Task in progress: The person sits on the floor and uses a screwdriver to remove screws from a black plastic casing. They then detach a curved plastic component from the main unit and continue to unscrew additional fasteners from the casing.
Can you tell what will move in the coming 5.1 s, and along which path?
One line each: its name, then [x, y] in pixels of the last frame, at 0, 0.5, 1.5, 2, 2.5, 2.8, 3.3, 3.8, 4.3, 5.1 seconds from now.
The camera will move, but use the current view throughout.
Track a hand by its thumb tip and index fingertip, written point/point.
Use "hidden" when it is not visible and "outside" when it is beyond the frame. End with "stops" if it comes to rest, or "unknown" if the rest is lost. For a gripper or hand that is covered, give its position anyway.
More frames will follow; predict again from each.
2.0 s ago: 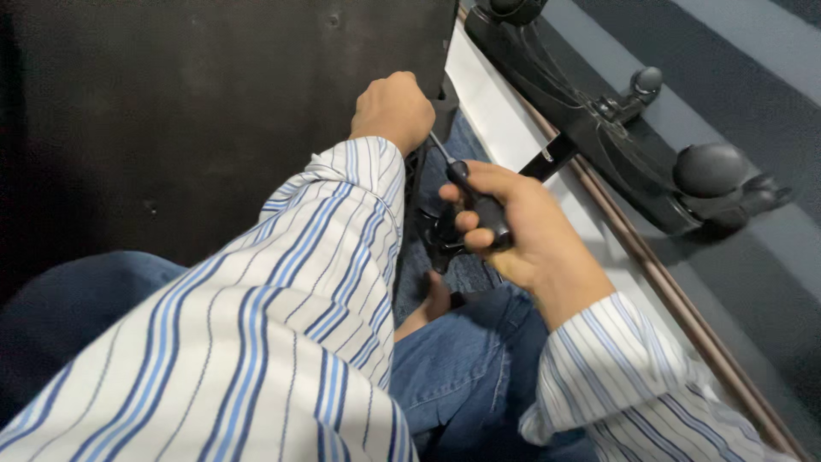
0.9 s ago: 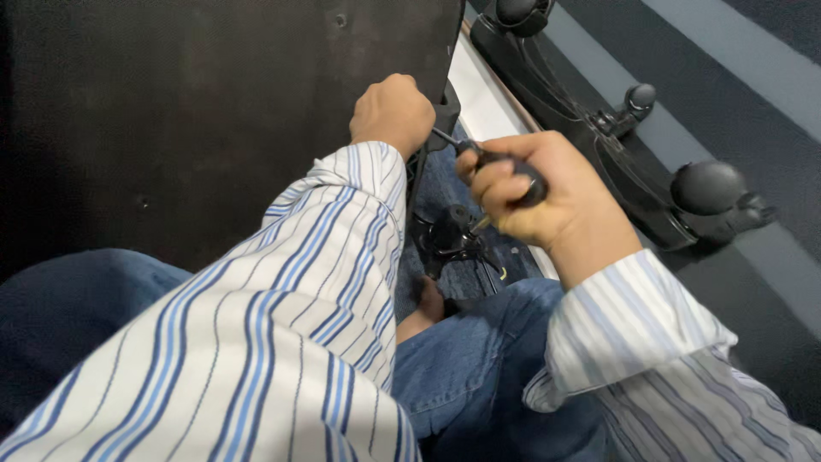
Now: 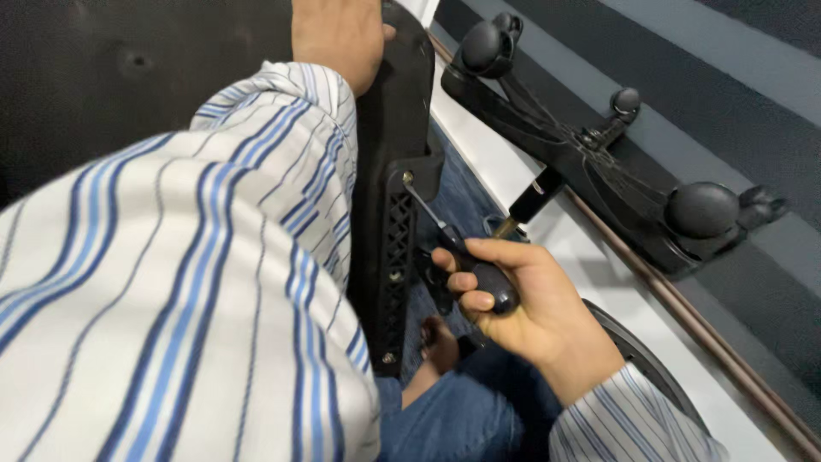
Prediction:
black-handled screwdriver: [459, 249] [460, 268] [423, 214] [397, 224] [409, 258] [387, 257] [338, 205] [363, 134] [357, 115] [350, 110]
black chair seat with armrests: [192, 103] [181, 21] [314, 124] [284, 134] [289, 167] [233, 132] [210, 83] [131, 77] stops
left hand: [387, 25]/[364, 3] outside [431, 325]/[429, 305] [410, 313]/[408, 294] [383, 271]/[380, 253] [373, 239]/[370, 222] [292, 157]/[287, 140] [310, 85]/[281, 89] [335, 80]/[339, 87] [335, 78]/[331, 93]
right hand: [476, 240]/[455, 253] [475, 257]/[449, 275] [432, 217]/[417, 199] [408, 226]/[399, 212] [410, 263]/[397, 238] [387, 262]/[375, 243] [333, 202]/[327, 195] [374, 140]/[361, 124] [370, 108]/[362, 102] [365, 96]/[350, 105]

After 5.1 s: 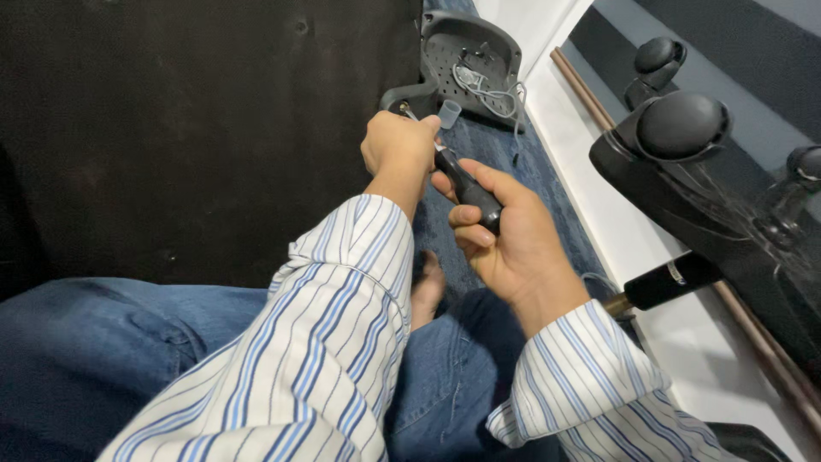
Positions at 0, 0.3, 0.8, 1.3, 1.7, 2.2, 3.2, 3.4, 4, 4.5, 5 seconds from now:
black-handled screwdriver: [452, 168] [451, 163] [454, 165] [454, 165] [452, 164] [459, 168] [474, 130] [468, 131] [467, 148] [456, 155] [456, 145]
left hand: [436, 122]/[429, 139] [437, 119]/[416, 129] [434, 120]/[410, 120] [435, 118]/[409, 120] [437, 119]/[416, 127] [435, 118]/[413, 122] [448, 103]/[455, 116] [446, 120]/[448, 133] [443, 127]/[439, 134] [440, 134]/[438, 146] [440, 128]/[439, 144]
right hand: [480, 165]/[456, 168] [476, 167]/[463, 160] [472, 157]/[456, 166] [471, 159]/[450, 156] [464, 177]/[454, 166] [473, 163]/[460, 153] [490, 103]/[473, 123] [483, 128]/[468, 129] [494, 130]/[468, 151] [471, 181]/[466, 152] [467, 162]/[455, 145]

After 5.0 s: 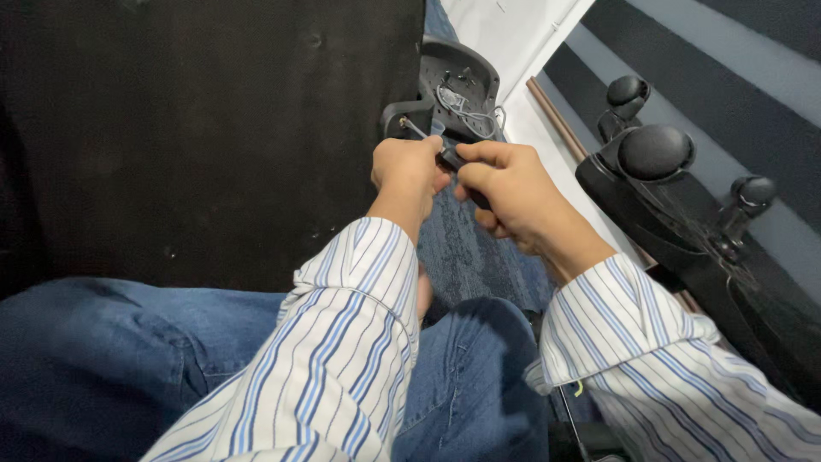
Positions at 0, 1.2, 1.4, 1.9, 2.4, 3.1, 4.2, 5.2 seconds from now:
black-handled screwdriver: [452, 158] [449, 170] [443, 173] [446, 174] [446, 178] [446, 177] [447, 180] [454, 160]
left hand: [436, 142]/[434, 157] [427, 143]/[414, 153] [420, 152]/[407, 156] [428, 150]/[423, 156] [433, 148]/[415, 152] [434, 150]/[423, 163] [439, 149]/[428, 161] [434, 144]/[428, 150]
right hand: [464, 173]/[451, 158] [465, 163]/[443, 160] [446, 203]/[443, 165] [458, 181]/[442, 163] [468, 175]/[450, 178] [457, 201]/[457, 177] [440, 208]/[444, 179] [475, 174]/[459, 166]

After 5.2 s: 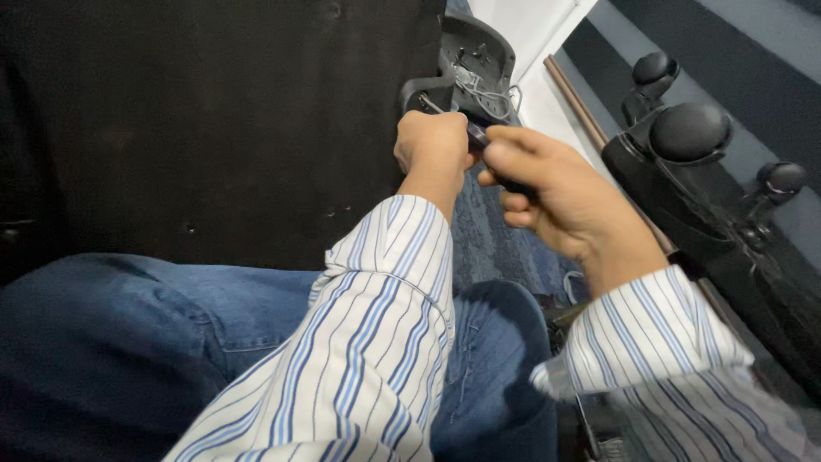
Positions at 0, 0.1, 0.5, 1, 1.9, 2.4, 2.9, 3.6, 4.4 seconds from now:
black-handled screwdriver: [478, 139] [482, 143] [464, 164] [474, 162] [468, 164] [466, 165] [469, 161] [478, 152] [467, 168]
left hand: [457, 122]/[449, 128] [460, 119]/[452, 124] [454, 133]/[444, 142] [455, 133]/[447, 142] [456, 131]/[451, 142] [455, 137]/[452, 147] [455, 140]/[455, 149] [467, 126]/[453, 146] [468, 136]/[456, 149]
right hand: [502, 153]/[483, 145] [518, 129]/[477, 136] [487, 169]/[466, 177] [498, 167]/[486, 181] [494, 169]/[481, 171] [490, 175]/[476, 170] [493, 173]/[482, 159] [497, 165]/[481, 149] [458, 208]/[462, 165]

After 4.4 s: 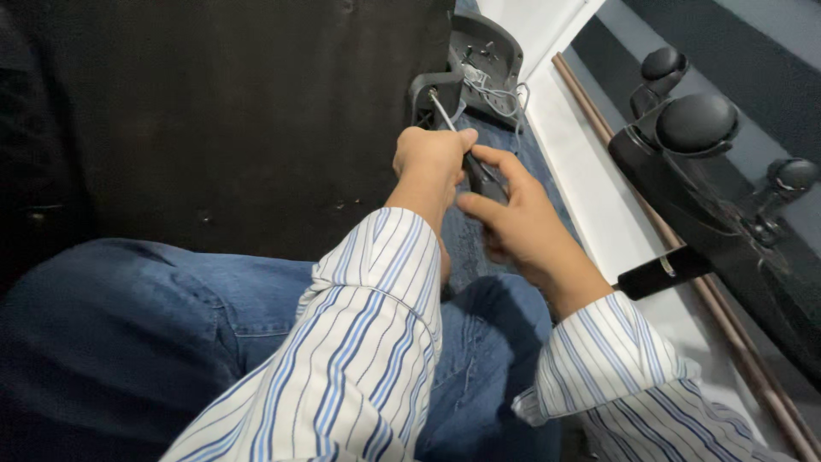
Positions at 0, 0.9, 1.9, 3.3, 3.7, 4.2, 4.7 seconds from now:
black-handled screwdriver: [472, 163] [474, 168] [483, 155] [489, 151] [484, 156] [495, 148] [488, 146]
left hand: [473, 131]/[461, 144] [483, 138]/[460, 150] [484, 128]/[469, 146] [485, 127]/[472, 139] [481, 131]/[472, 147] [496, 126]/[487, 138] [477, 122]/[473, 134]
right hand: [463, 201]/[467, 159] [480, 186]/[477, 165] [490, 174]/[489, 158] [495, 171]/[496, 151] [510, 160]/[500, 174] [502, 183]/[502, 148] [517, 143]/[499, 148]

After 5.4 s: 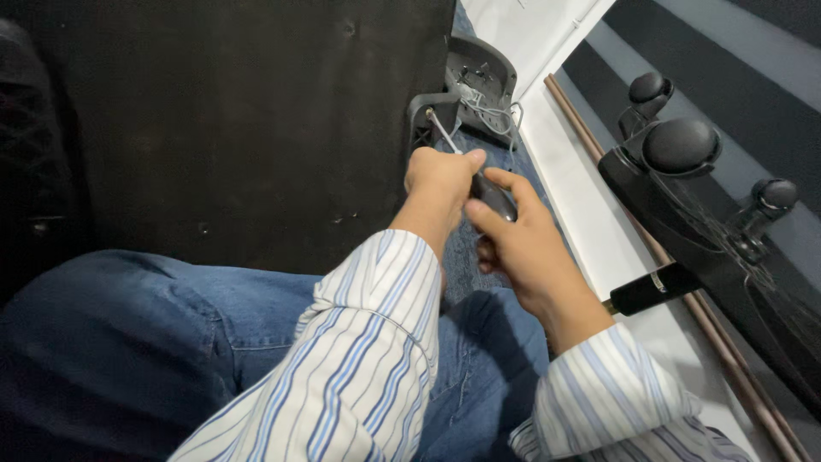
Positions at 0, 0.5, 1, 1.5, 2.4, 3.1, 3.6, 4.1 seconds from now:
black-handled screwdriver: [476, 181] [482, 168] [485, 170] [488, 168] [483, 178] [485, 170] [487, 166] [493, 166]
left hand: [478, 153]/[459, 164] [474, 144]/[475, 150] [479, 150]/[472, 166] [487, 144]/[471, 162] [481, 150]/[459, 169] [480, 144]/[474, 164] [487, 138]/[478, 161] [491, 149]/[482, 161]
right hand: [480, 213]/[486, 189] [521, 156]/[490, 159] [488, 185]/[494, 169] [489, 203]/[500, 168] [508, 176]/[501, 195] [511, 169]/[506, 179] [478, 179]/[486, 153] [505, 186]/[511, 173]

